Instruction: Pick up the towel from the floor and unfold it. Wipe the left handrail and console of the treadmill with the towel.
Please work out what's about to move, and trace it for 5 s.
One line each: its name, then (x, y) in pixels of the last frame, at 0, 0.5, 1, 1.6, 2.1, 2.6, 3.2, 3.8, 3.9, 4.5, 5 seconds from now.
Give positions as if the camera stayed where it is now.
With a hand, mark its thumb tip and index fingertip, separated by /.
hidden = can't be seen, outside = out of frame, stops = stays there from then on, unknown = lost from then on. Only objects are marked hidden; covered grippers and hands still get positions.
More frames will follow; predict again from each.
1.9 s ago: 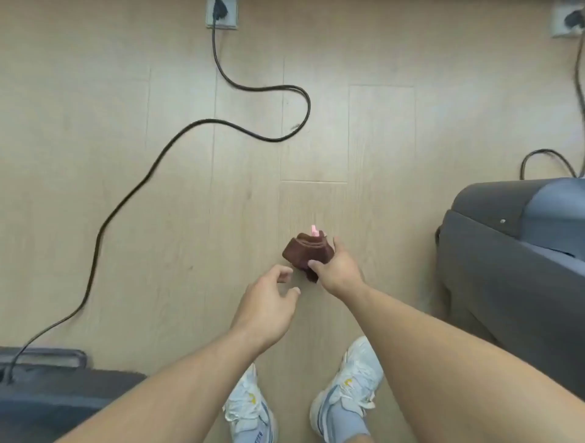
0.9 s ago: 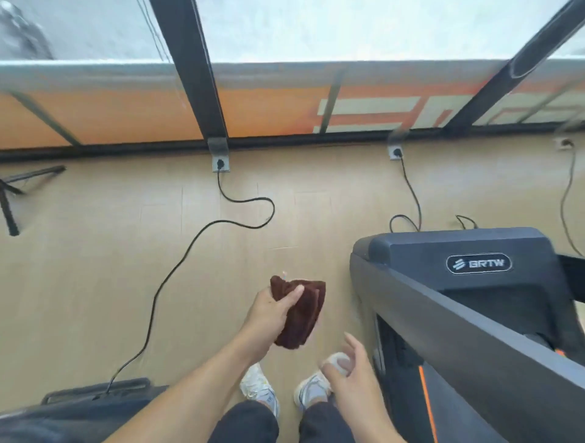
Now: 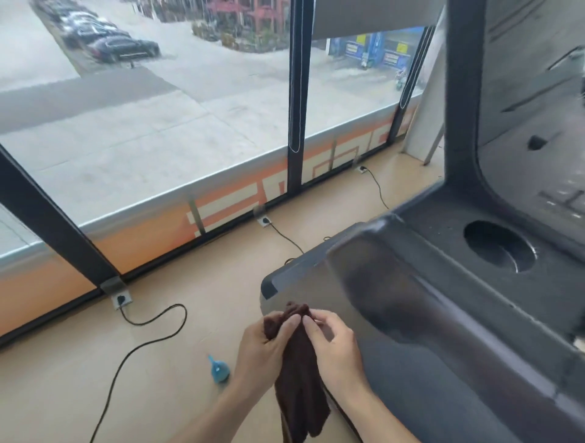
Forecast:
brown towel: (300, 373) (296, 395) (299, 398) (316, 396) (322, 433) (329, 435) (515, 313) (452, 285) (469, 292) (563, 359) (557, 337)
left hand: (296, 317)/(304, 322) (280, 367)/(296, 372) (284, 359)/(288, 351) (320, 356)/(325, 366) (313, 346)/(324, 365) (325, 351)/(340, 368) (432, 163)/(399, 173) (371, 207)/(365, 191) (395, 189)/(392, 173) (444, 174)/(438, 176) (438, 176)/(420, 174)
right hand: (304, 320)/(302, 316) (301, 367)/(309, 370) (309, 365)/(301, 359) (335, 381)/(332, 371) (312, 423)/(306, 421) (334, 401)/(360, 404) (546, 159)/outside (404, 218)/(409, 194) (431, 228)/(436, 205) (494, 273)/(484, 258) (497, 260)/(492, 266)

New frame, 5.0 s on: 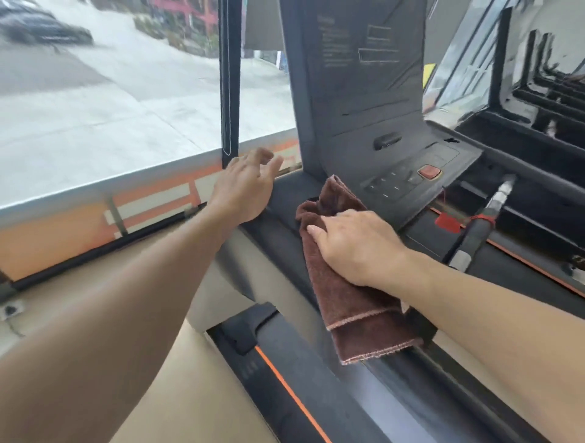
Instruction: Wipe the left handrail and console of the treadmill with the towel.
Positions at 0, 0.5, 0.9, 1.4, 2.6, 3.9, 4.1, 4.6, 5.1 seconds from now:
brown towel: (352, 279) (348, 275) (335, 273) (326, 235) (338, 295) (370, 331) (383, 333) outside outside
left hand: (276, 157)/(272, 158) (277, 153)/(269, 158) (252, 127)/(262, 148) (265, 145)/(251, 155) (267, 236)/(249, 208) (316, 264)/(300, 226) (328, 256)/(321, 227) (424, 388)/(350, 361) outside/(448, 436)
right hand: (309, 220)/(321, 231) (315, 215)/(321, 223) (287, 227)/(270, 209) (281, 196)/(278, 174) (293, 295)/(276, 237) (331, 301)/(324, 246) (343, 296)/(336, 250) (470, 430)/(430, 383) (566, 438)/(551, 403)

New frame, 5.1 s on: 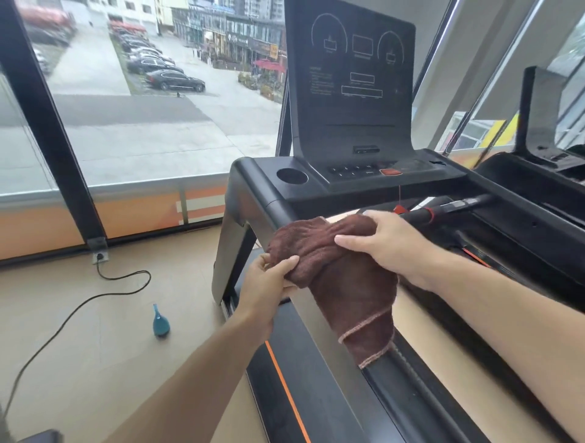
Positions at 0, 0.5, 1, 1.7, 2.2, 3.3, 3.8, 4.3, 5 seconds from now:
brown towel: (346, 279) (309, 306) (300, 287) (278, 210) (316, 267) outside (385, 342) outside outside
left hand: (297, 257)/(294, 254) (256, 297)/(258, 283) (266, 240)/(265, 237) (268, 197)/(272, 182) (310, 259)/(315, 232) outside/(479, 438) (386, 311)/(379, 311) outside outside
right hand: (333, 240)/(340, 235) (323, 310)/(359, 304) (291, 266)/(289, 229) (282, 189)/(303, 188) (317, 257)/(311, 238) outside (396, 344)/(379, 359) outside outside

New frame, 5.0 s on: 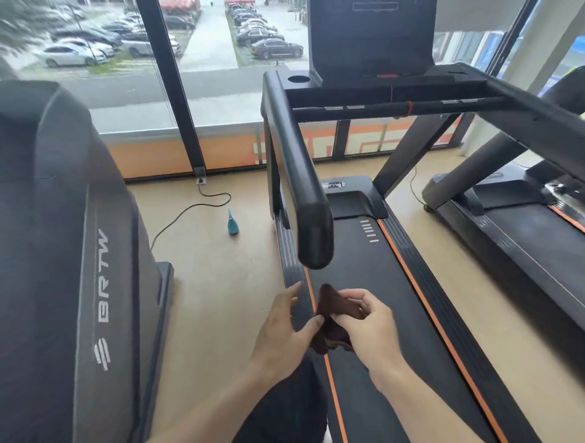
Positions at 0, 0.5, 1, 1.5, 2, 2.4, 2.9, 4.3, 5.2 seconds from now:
brown towel: (334, 320) (388, 205) (398, 157) (403, 127) (393, 87) (343, 76) (329, 118) (311, 126) (359, 102)
left hand: (321, 315)/(306, 281) (367, 196)/(380, 202) (377, 124)/(387, 152) (378, 115)/(378, 117) (347, 104)/(359, 100) (313, 84)/(323, 90) (335, 118)/(338, 122) (332, 123)/(333, 122) (345, 90)/(347, 91)
right hand: (333, 311)/(336, 297) (384, 184)/(374, 169) (399, 134)/(394, 149) (411, 93)/(407, 113) (376, 62)/(375, 65) (328, 57)/(323, 59) (306, 107)/(305, 114) (300, 108)/(292, 115) (364, 108)/(360, 113)

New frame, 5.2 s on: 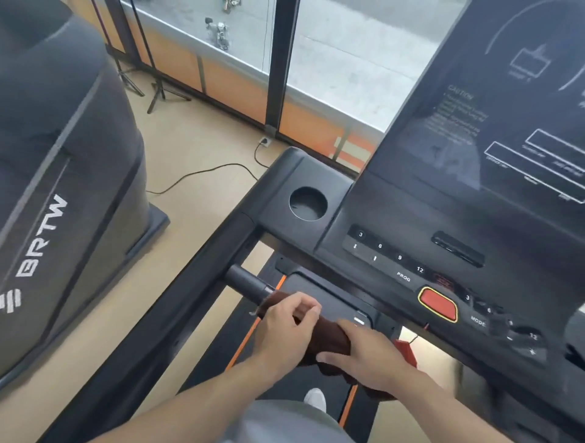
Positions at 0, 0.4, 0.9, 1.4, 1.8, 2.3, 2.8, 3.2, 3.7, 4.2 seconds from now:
brown towel: (322, 338) (316, 289) (323, 279) (309, 267) (315, 268) (314, 283) (369, 408) outside outside (424, 429)
left hand: (316, 306)/(318, 310) (298, 273)/(312, 274) (318, 274)/(337, 284) (304, 271)/(298, 257) (309, 277)/(308, 266) (305, 289)/(304, 279) (357, 388)/(362, 382) outside (461, 430)/(453, 419) (408, 380)/(408, 371)
right hand: (318, 357)/(327, 338) (337, 231)/(327, 233) (297, 218)/(293, 203) (310, 217)/(294, 210) (300, 220)/(302, 205) (322, 232)/(302, 223) (380, 385)/(393, 374) outside outside/(526, 397) (412, 414)/(421, 381)

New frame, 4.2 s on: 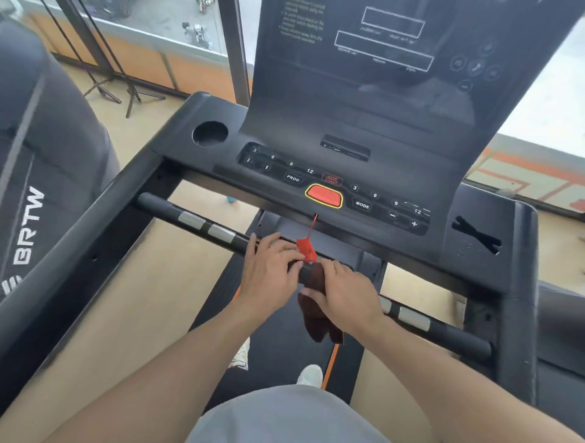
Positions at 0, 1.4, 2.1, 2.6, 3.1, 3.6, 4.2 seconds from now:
brown towel: (318, 301) (312, 287) (314, 292) (448, 335) (378, 335) (372, 359) (349, 332)
left hand: (297, 261)/(302, 257) (296, 259)/(300, 256) (303, 257)/(303, 247) (356, 303)/(365, 297) (387, 303)/(389, 301) (374, 322)/(372, 322) (320, 297)/(330, 308)
right hand: (302, 287)/(320, 267) (315, 271)/(323, 272) (331, 272)/(338, 278) (451, 324)/(438, 318) (409, 341)/(413, 333) (398, 341)/(396, 353) (368, 350)/(368, 344)

